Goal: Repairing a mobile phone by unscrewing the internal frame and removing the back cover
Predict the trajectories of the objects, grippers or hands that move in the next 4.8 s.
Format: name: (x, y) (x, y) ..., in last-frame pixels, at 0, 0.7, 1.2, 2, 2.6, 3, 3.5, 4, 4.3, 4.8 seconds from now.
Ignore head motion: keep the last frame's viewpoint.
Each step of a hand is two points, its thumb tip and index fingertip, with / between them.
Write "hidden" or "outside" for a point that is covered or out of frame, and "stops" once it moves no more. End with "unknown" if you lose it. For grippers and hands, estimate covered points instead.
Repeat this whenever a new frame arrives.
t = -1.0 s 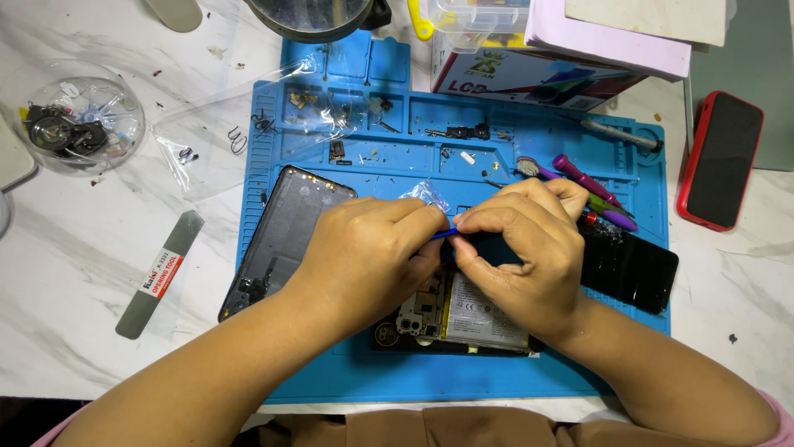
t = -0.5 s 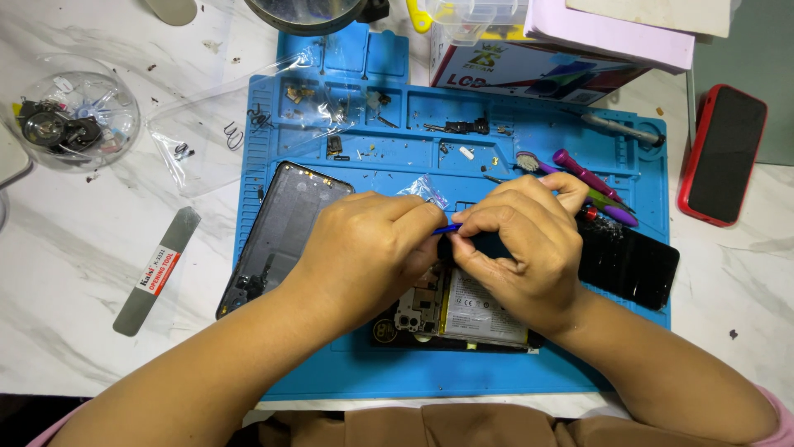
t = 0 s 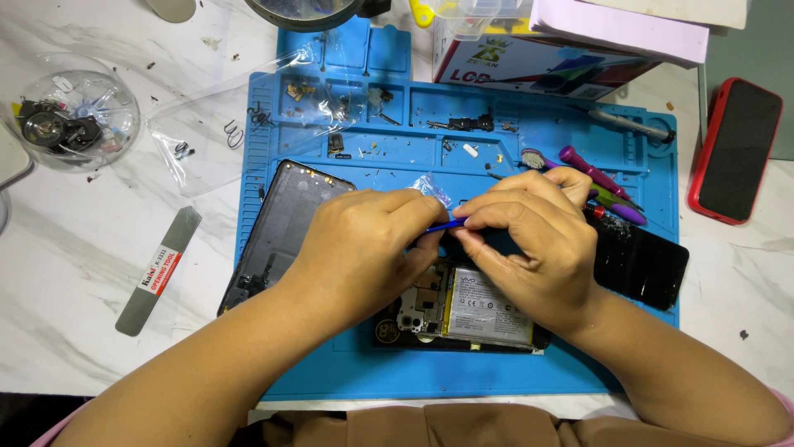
blue-purple phone back cover: (486, 236) (467, 231) (462, 224) (466, 238) (469, 254) (477, 251) (476, 260) (472, 261) (472, 260) (471, 245)
left hand: (430, 230)/(430, 226) (425, 232)/(415, 242) (430, 231)/(426, 226) (448, 246)/(412, 245) (452, 260)/(420, 254) (436, 288)/(429, 272) (436, 289)/(424, 284) (446, 296)/(427, 288) (443, 295)/(428, 288) (433, 257)/(427, 251)
right hand: (453, 218)/(468, 228) (456, 219)/(489, 255) (458, 213)/(485, 243) (451, 227)/(505, 274) (459, 245)/(498, 285) (465, 284)/(496, 300) (454, 305)/(479, 318) (446, 308)/(483, 318) (445, 308)/(477, 316) (461, 262)/(492, 279)

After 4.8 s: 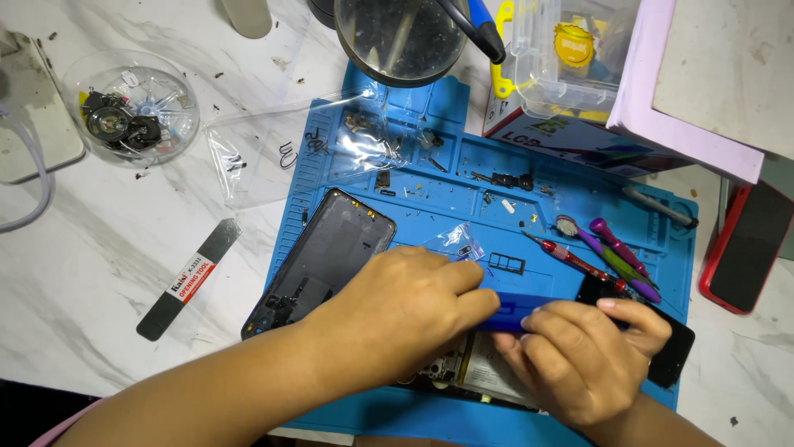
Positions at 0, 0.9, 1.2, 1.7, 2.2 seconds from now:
blue-purple phone back cover: (511, 312) (499, 285) (497, 286) stops
left hand: (470, 316)/(467, 310) (481, 283)/(466, 282) (480, 280)/(462, 280) stops
right hand: (501, 327)/(528, 350) (502, 284)/(513, 286) (504, 282)/(510, 283) (501, 277)/(509, 278) (502, 276)/(512, 276)

